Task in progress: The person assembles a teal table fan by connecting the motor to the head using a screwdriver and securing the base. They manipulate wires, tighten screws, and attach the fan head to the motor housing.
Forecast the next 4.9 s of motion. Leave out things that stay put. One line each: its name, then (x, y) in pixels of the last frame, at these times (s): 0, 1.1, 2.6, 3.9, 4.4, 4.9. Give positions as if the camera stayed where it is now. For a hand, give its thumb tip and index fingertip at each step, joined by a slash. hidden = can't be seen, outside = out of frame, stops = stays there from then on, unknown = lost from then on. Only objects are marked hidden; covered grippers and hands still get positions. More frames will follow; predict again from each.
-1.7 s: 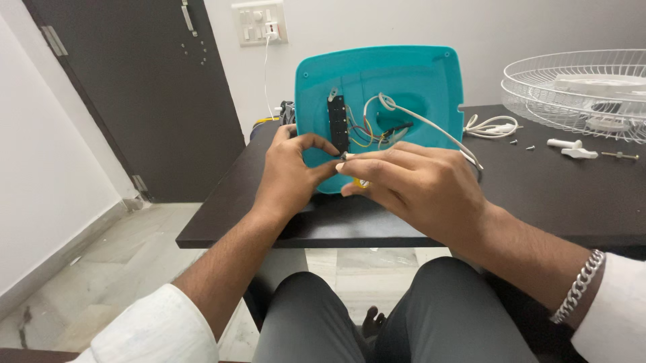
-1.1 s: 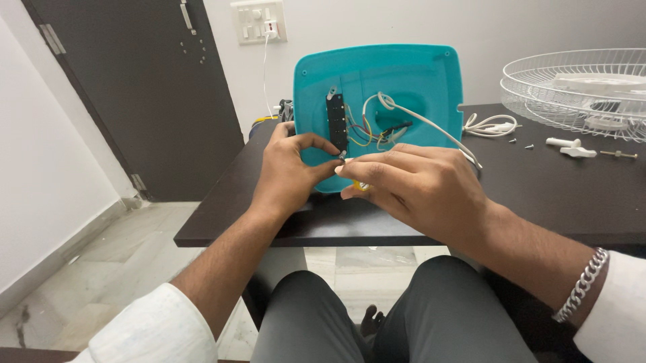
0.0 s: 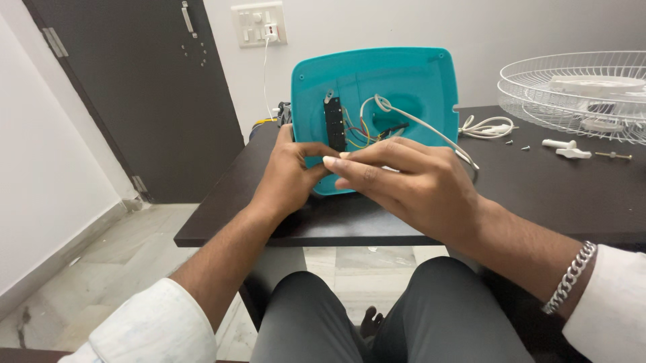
left hand: (336, 165)/(336, 156) (340, 167)/(340, 156) (340, 164)/(344, 155) (337, 164)/(342, 154) (349, 168)/(344, 150) (354, 172)/(344, 148)
right hand: (346, 187)/(331, 165) (361, 182)/(341, 165) (360, 189)/(345, 168) (371, 189)/(337, 189) (371, 185)/(359, 167) (368, 179)/(362, 152)

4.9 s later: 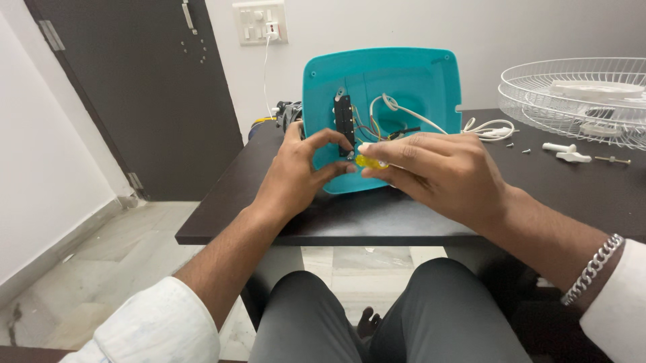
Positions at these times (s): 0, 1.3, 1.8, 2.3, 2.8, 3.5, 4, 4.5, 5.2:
yellow-handled screwdriver: (367, 161) (365, 165) (370, 170) (375, 172) (365, 163) (392, 169) (384, 167) (389, 160) hidden
small metal screw: (350, 156) (349, 156) (349, 157) (353, 159) hidden hidden hidden (370, 159) (370, 159)
left hand: (356, 171)/(347, 147) (349, 167)/(339, 153) (349, 167)/(342, 154) (348, 165)/(348, 155) (345, 166)/(348, 156) (353, 166)/(354, 155) (352, 161)/(355, 152) (346, 151)/(323, 120) (343, 152)/(316, 100)
right hand: (371, 178)/(366, 151) (386, 188)/(371, 166) (384, 188)/(375, 163) (375, 194)/(367, 163) (379, 188)/(359, 171) (391, 170)/(386, 153) (381, 173)/(374, 164) (386, 151)/(395, 177) (411, 179)/(397, 166)

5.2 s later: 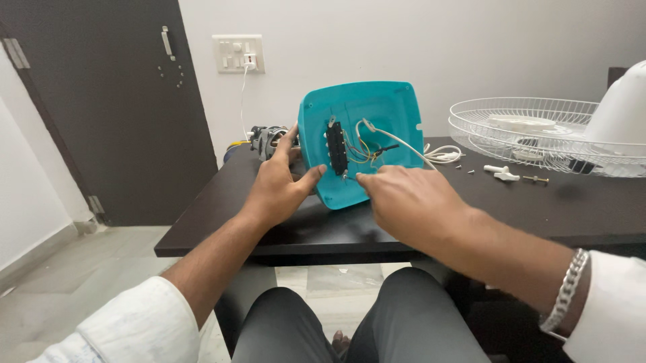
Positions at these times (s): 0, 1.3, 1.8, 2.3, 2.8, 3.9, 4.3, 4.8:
teal table fan base: (360, 142) (362, 140) (364, 141) (340, 147) (345, 135) stops
yellow-handled screwdriver: hidden hidden (373, 190) (355, 179) (354, 185) (350, 177) (345, 182) (340, 174)
small metal screw: (344, 176) (344, 176) (344, 176) (344, 176) (344, 176) (319, 157) (319, 159) hidden
left hand: (319, 171)/(295, 125) (327, 169)/(296, 124) (320, 169)/(295, 123) (282, 159)/(260, 121) (318, 188)/(307, 161) (318, 172)/(311, 156) (316, 175)/(312, 161) (320, 172)/(320, 160)
right hand: (379, 194)/(367, 183) (382, 191)/(362, 174) (378, 200)/(375, 178) (358, 190)/(353, 174) (359, 193)/(340, 176) (338, 183)/(341, 168) (335, 191)/(338, 174) (329, 182)/(327, 164)

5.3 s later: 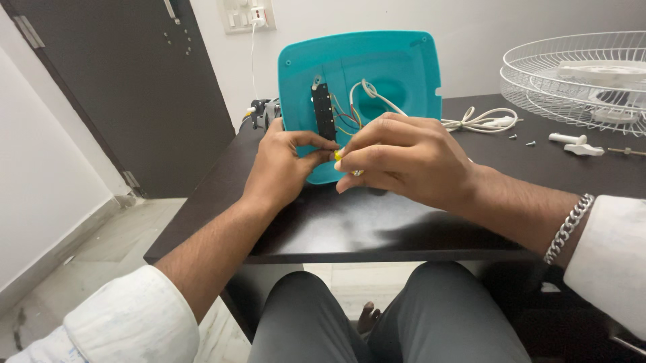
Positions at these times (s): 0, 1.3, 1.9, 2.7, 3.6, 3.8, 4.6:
yellow-handled screwdriver: (345, 161) (347, 155) (343, 153) (351, 179) (348, 162) hidden hidden
right hand: (345, 188)/(347, 168) (359, 180)/(342, 167) (353, 179)/(348, 164) (364, 195)/(342, 193) (356, 198)/(339, 181) (354, 180)/(337, 165) (349, 174)/(327, 162)

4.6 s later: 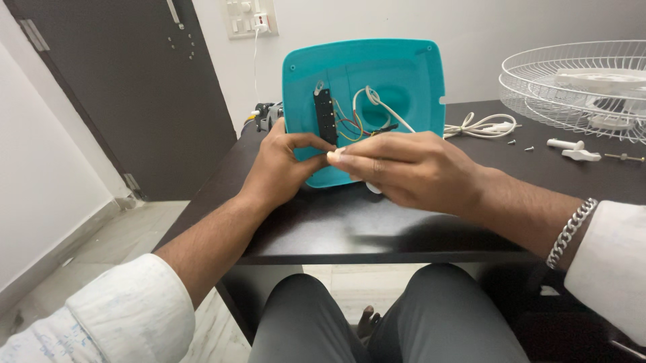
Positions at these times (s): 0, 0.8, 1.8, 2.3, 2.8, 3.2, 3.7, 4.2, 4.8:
teal table fan base: (363, 111) (364, 110) (352, 114) (356, 111) (357, 117) (358, 114) (357, 114) (355, 113) (347, 113)
yellow-handled screwdriver: hidden hidden (340, 144) (333, 168) (337, 130) (331, 145) (333, 148) (331, 146) (335, 143)
left hand: (333, 161)/(331, 148) (333, 160)/(330, 147) (320, 166)/(316, 153) (321, 161)/(313, 144) (329, 163)/(318, 154) (323, 163)/(315, 148) (325, 168)/(313, 154) (324, 164)/(302, 144) (315, 155)/(297, 150)
right hand: (351, 175)/(330, 162) (352, 187)/(338, 158) (340, 153)/(323, 120) (324, 178)/(304, 150) (330, 138)/(333, 123) (330, 154)/(328, 139) (327, 156)/(317, 136) (326, 155)/(312, 132) (329, 154)/(329, 136)

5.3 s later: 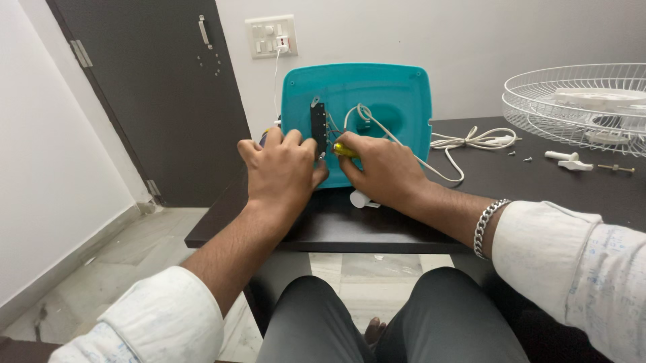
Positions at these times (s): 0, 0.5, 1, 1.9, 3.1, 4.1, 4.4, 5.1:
yellow-handled screwdriver: (345, 150) (342, 153) (340, 153) (338, 157) (337, 154) (338, 157) (336, 157) (446, 117)
small metal screw: (322, 155) hidden hidden hidden hidden hidden hidden (401, 117)
left hand: (320, 165)/(304, 164) (315, 166)/(309, 160) (310, 162)/(299, 163) (307, 160)/(296, 172) (298, 176)/(296, 180) (318, 165)/(298, 169) (315, 165)/(296, 179) (396, 119)/(386, 126)
right hand: (340, 159)/(341, 149) (336, 161)/(336, 146) (334, 163)/(331, 148) (331, 167)/(330, 153) (329, 162)/(332, 149) (330, 166)/(331, 149) (330, 167)/(330, 148) (408, 106)/(401, 122)

